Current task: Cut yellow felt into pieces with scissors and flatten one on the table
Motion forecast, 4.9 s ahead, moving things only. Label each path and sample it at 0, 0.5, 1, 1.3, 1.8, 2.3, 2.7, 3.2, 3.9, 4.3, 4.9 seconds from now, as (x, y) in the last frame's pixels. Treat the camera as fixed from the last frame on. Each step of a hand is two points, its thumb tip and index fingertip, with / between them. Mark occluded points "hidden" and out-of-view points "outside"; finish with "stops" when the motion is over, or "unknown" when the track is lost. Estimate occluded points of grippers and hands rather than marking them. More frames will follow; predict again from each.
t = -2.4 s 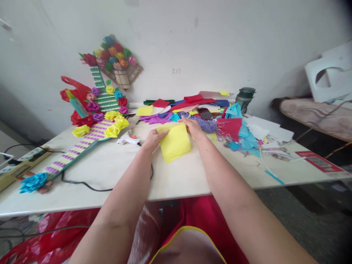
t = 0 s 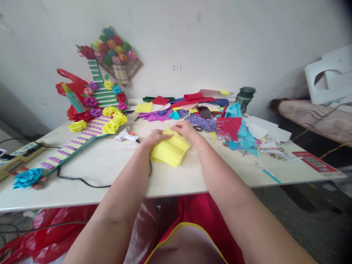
folded yellow felt sheets: (171, 148) (171, 148) (171, 147) (170, 145) (168, 144) (167, 145) (167, 144) stops
black-handled scissors: (196, 128) (196, 128) (196, 128) (196, 128) (189, 129) (190, 127) (191, 127) (183, 124) (179, 130) stops
left hand: (173, 136)/(173, 138) (173, 136)/(173, 137) (173, 135)/(172, 138) (170, 133)/(170, 135) (167, 131)/(167, 133) (166, 131)/(166, 133) (164, 130)/(165, 132) (165, 133)/(166, 134) (163, 131)/(166, 131) stops
right hand: (171, 128)/(173, 132) (178, 116)/(176, 126) (171, 127)/(174, 132) (181, 118)/(181, 125) (194, 132)/(196, 129) (195, 131)/(195, 128) (195, 129)/(194, 125) (184, 129)/(181, 125) (179, 133)/(179, 135) stops

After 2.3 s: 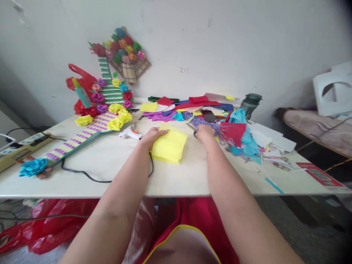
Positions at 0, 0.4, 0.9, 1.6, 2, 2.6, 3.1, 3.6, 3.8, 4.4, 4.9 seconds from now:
black-handled scissors: (194, 129) (195, 129) (187, 126) (183, 131) (182, 131) (181, 132) (180, 132) (180, 132) (180, 132) (179, 132) (188, 129)
right hand: (198, 134)/(198, 131) (198, 132)/(197, 128) (188, 131)/(185, 126) (183, 135)/(183, 137) (183, 135)/(184, 137) (181, 136)/(183, 137) (180, 136)/(183, 137) (180, 136)/(181, 137) (180, 137)/(180, 136) (180, 136)/(183, 137) (188, 132)/(190, 131)

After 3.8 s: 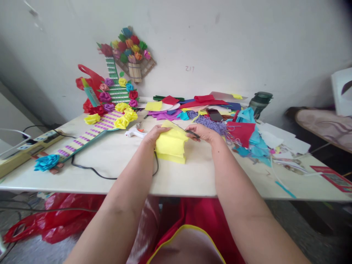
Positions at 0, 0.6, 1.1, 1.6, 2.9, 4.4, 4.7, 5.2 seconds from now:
folded yellow felt sheets: (172, 144) (172, 143) (174, 142) (175, 140) (176, 138) stops
black-handled scissors: (186, 131) (185, 131) (194, 128) (196, 133) stops
left hand: (170, 129)/(173, 129) (171, 129)/(172, 130) (171, 127)/(171, 129) (171, 125)/(172, 125) (167, 121)/(167, 122) (171, 125)/(170, 124) stops
right hand: (185, 136)/(185, 136) (186, 135)/(188, 136) (193, 132)/(196, 130) (197, 124)/(197, 124) (185, 123)/(188, 125) (186, 121)/(189, 123) stops

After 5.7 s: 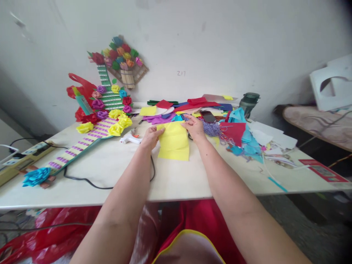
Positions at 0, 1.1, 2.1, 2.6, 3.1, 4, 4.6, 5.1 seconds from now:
right hand: (181, 123)/(183, 117) (177, 126)/(179, 126) (175, 129)/(175, 128) (176, 128)/(176, 128) (177, 126)/(178, 131) (177, 128)/(177, 130) (181, 125)/(180, 126) (182, 123)/(182, 126)

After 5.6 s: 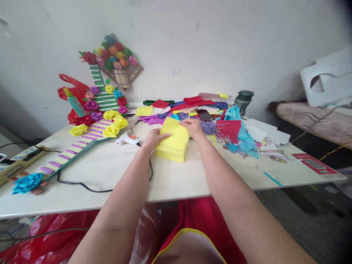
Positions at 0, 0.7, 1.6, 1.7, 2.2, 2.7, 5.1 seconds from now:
left hand: (172, 135)/(170, 134) (173, 139)/(170, 137) (171, 137)/(168, 138) (169, 134)/(167, 135) (168, 128)/(164, 134) (168, 131)/(167, 131) (165, 130)/(169, 131)
right hand: (179, 122)/(179, 124) (179, 123)/(179, 125) (179, 124)/(178, 125) (178, 124)/(178, 126) (174, 128)/(175, 130) (173, 126)/(174, 129) (175, 122)/(182, 130)

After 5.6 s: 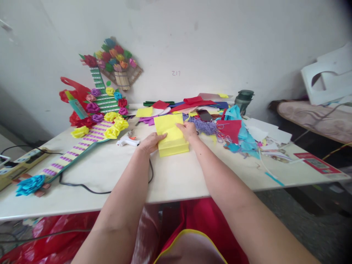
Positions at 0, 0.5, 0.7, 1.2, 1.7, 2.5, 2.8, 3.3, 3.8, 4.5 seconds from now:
folded yellow felt sheets: (171, 135) (172, 134) (171, 137) (170, 147) (170, 149) (169, 148) (163, 137) (164, 137) (163, 136) (160, 132)
black-handled scissors: hidden hidden hidden (193, 132) (193, 132) (193, 132) (188, 131) (181, 129) (185, 131) (187, 131)
left hand: (168, 136)/(170, 134) (164, 130)/(168, 132) (156, 123)/(157, 122) (169, 139)/(163, 128) (168, 143)/(166, 140) (169, 144)/(167, 141) (162, 135)/(159, 133) (160, 134)/(157, 131) (160, 133)/(156, 132) (159, 130)/(156, 128)
right hand: (176, 123)/(184, 130) (176, 124)/(183, 130) (174, 126)/(182, 131) (169, 134)/(179, 134) (166, 137)/(176, 138) (170, 130)/(171, 134) (178, 131)/(175, 130) (180, 135)/(181, 136) (186, 127)/(186, 123) (175, 130)/(176, 141)

